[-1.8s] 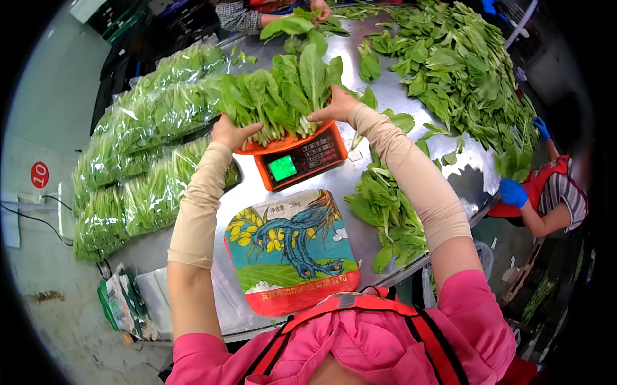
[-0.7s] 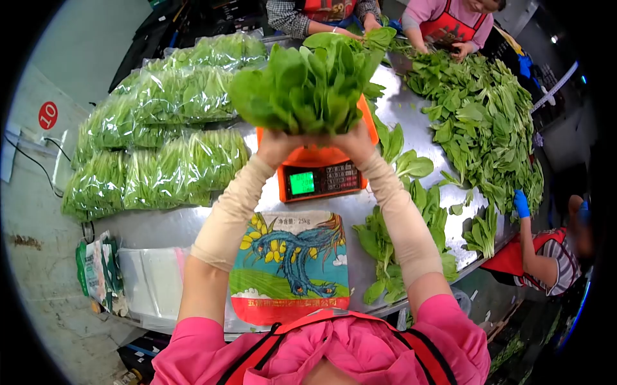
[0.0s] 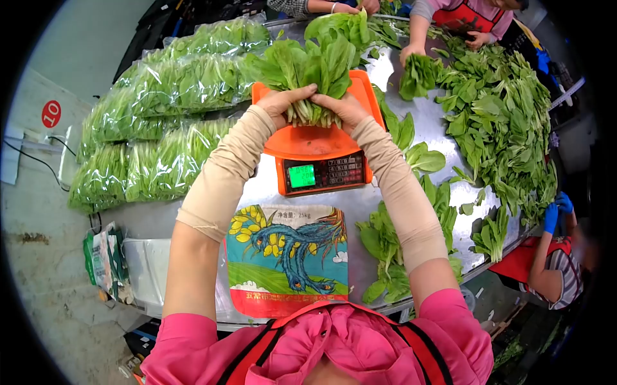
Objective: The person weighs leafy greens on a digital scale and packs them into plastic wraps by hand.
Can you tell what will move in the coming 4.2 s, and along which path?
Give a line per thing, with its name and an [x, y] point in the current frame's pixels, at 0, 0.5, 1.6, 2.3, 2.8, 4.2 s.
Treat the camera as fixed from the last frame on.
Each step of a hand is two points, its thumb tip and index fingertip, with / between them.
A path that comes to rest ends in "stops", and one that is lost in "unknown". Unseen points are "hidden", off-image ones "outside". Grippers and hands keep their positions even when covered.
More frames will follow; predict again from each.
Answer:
bunch of leafy greens: [307, 79] [279, 156] [268, 285] [279, 279] [271, 282] [289, 278]
left hand: [312, 87]/[317, 89] [284, 194]/[286, 160] [273, 318]/[275, 309] [285, 299]/[282, 285] [280, 298]/[278, 282] [289, 277]/[286, 267]
right hand: [315, 97]/[313, 85] [297, 185]/[299, 158] [278, 307]/[291, 278] [294, 310]/[307, 280] [283, 310]/[290, 280] [287, 324]/[284, 324]

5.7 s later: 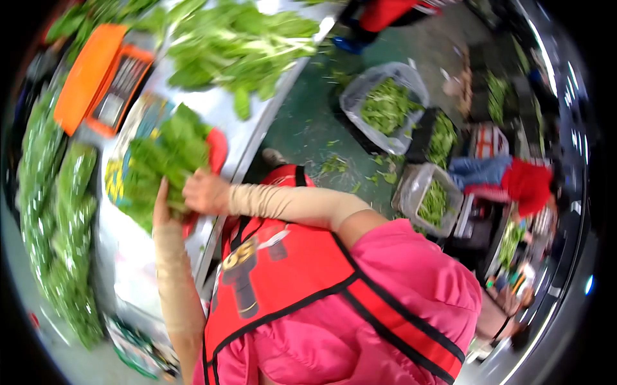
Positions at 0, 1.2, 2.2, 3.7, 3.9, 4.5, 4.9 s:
bunch of leafy greens: [169, 164] [174, 160] [177, 158] [165, 170] [168, 170] [161, 177] [144, 176]
left hand: [164, 179]/[175, 174] [164, 182]/[181, 178] [177, 177]/[197, 168] [166, 183]/[165, 181] [167, 184]/[164, 183] [169, 183]/[158, 189] [172, 190]/[131, 195]
right hand: [194, 205]/[197, 202] [185, 199]/[190, 198] [190, 206]/[193, 203] [197, 171]/[195, 158] [205, 145]/[212, 132] [192, 170]/[185, 154] [174, 193]/[166, 181]

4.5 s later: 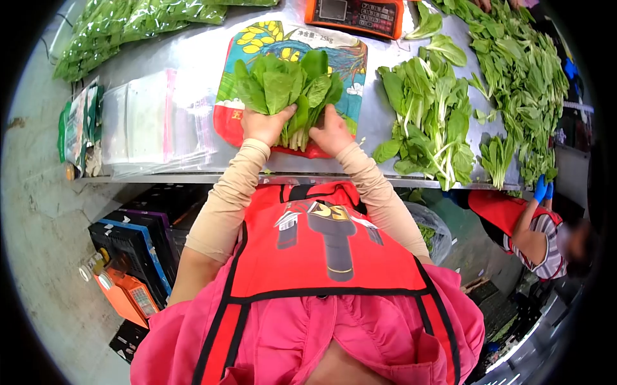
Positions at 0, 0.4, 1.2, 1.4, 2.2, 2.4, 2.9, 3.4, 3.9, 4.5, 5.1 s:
bunch of leafy greens: [289, 96] [284, 77] [292, 75] [281, 66] hidden hidden hidden hidden hidden [236, 95] [181, 114]
colorful printed wrapping sheet: [292, 87] [288, 78] [285, 72] [282, 68] [275, 69] [273, 62] [274, 56] [269, 103] [264, 106] [268, 104] [230, 116]
left hand: [289, 108]/[274, 95] [285, 117]/[256, 68] [283, 115]/[255, 67] [272, 104]/[258, 64] [258, 66]/[260, 68] [230, 52]/[236, 55] [265, 82]/[237, 49] [256, 114]/[253, 90] [163, 114]/[151, 109] [115, 128]/[118, 126] [189, 119]/[186, 115]
right hand: [311, 128]/[322, 113] [282, 120]/[286, 102] [314, 121]/[307, 115] [295, 100]/[290, 93] [252, 60]/[250, 52] [245, 51]/[245, 45] [240, 48]/[241, 42] [272, 105]/[252, 85] [274, 125]/[257, 84] [280, 122]/[260, 80] [246, 146]/[223, 87]

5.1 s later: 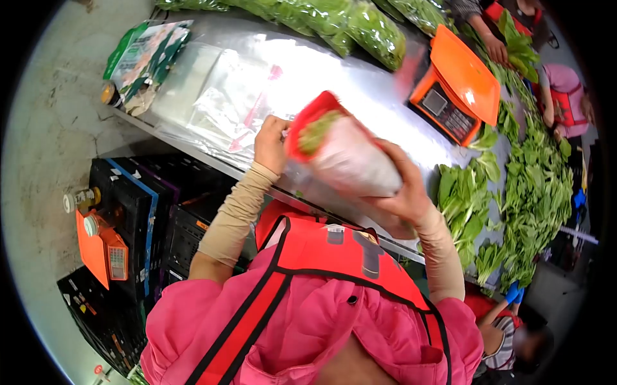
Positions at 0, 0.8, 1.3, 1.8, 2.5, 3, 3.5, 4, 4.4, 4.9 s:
bunch of leafy greens: [320, 135] hidden hidden hidden hidden hidden [347, 129] [396, 50] [356, 157] [361, 184]
colorful printed wrapping sheet: [349, 159] [368, 173] [374, 179] [362, 145] [382, 141] [427, 131] [557, 138] [381, 145] [384, 168] [384, 168]
clear plastic bag: [246, 125] [322, 137] [349, 163] [362, 147] [393, 154] [410, 166] [357, 125] [410, 66] [356, 174] [361, 201]
left hand: [291, 131]/[290, 125] [344, 148]/[351, 139] [383, 168]/[391, 159] [412, 192]/[415, 186] [396, 221]/[393, 223] [424, 101]/[431, 117] [397, 58]/[410, 79] [441, 117]/[453, 119] [344, 228]/[343, 222] [324, 224]/[321, 216]
right hand: [367, 196]/[376, 142] [373, 192]/[379, 160] [379, 201]/[395, 170] [378, 164]/[404, 153] [397, 139]/[403, 122] [484, 162]/[494, 155] unknown

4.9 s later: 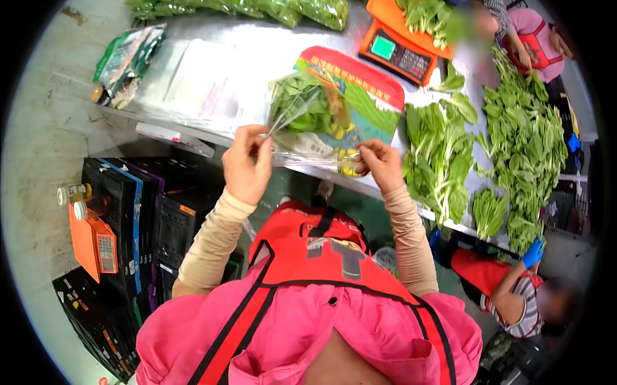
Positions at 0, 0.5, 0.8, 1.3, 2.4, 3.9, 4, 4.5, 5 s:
bunch of leafy greens: [304, 106] [299, 126] [294, 132] [294, 132] [296, 134] [293, 142] [293, 142] [286, 132] [335, 113]
clear plastic bag: [308, 123] [300, 149] [294, 156] [296, 154] [297, 157] [293, 142] [293, 142] [286, 132] [335, 113]
left hand: [268, 140]/[263, 131] [254, 187]/[254, 190] [257, 195]/[256, 197] [254, 192]/[255, 197] [254, 189]/[254, 195] [251, 140]/[253, 153] [255, 139]/[251, 150] [253, 131]/[261, 132] [315, 136]/[312, 126]
right hand: [360, 152]/[356, 152] [352, 195]/[345, 194] [327, 194]/[328, 192] [258, 213]/[261, 210] [270, 238]/[269, 234] [334, 148]/[335, 141] [333, 148]/[333, 141] [323, 144]/[322, 123] [372, 73]/[373, 62]

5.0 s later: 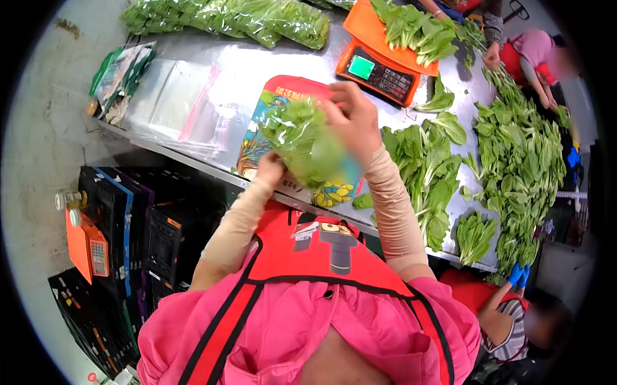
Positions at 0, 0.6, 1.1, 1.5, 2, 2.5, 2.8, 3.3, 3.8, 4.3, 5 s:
bunch of leafy greens: [304, 140] [279, 122] outside [204, 0] outside stops
colorful printed wrapping sheet: [294, 142] [294, 142] [303, 130] [306, 134] [313, 134] [308, 130] stops
clear plastic bag: [304, 140] [279, 122] outside [204, 0] outside stops
small bunch of leafy greens: [475, 237] [475, 237] [475, 237] [475, 237] [475, 237] [475, 237] [475, 237] [485, 229] [440, 158] [344, 130] [371, 11]
left hand: [286, 162]/[286, 151] [255, 115]/[263, 110] outside outside/[175, 8] [292, 130]/[293, 110] [384, 151]/[391, 137] [456, 254]/[450, 252] [478, 246]/[480, 235] [414, 185]/[427, 165] [331, 156]/[335, 140] [370, 17]/[366, 16]
right hand: [330, 103]/[333, 90] [322, 103]/[322, 98] [308, 123]/[311, 108] [309, 125]/[312, 108] [303, 116]/[311, 103] [468, 241]/[477, 237] [465, 255]/[480, 255] [473, 245]/[481, 238] [419, 180]/[442, 170] [332, 154]/[339, 139] [367, 30]/[391, 17]

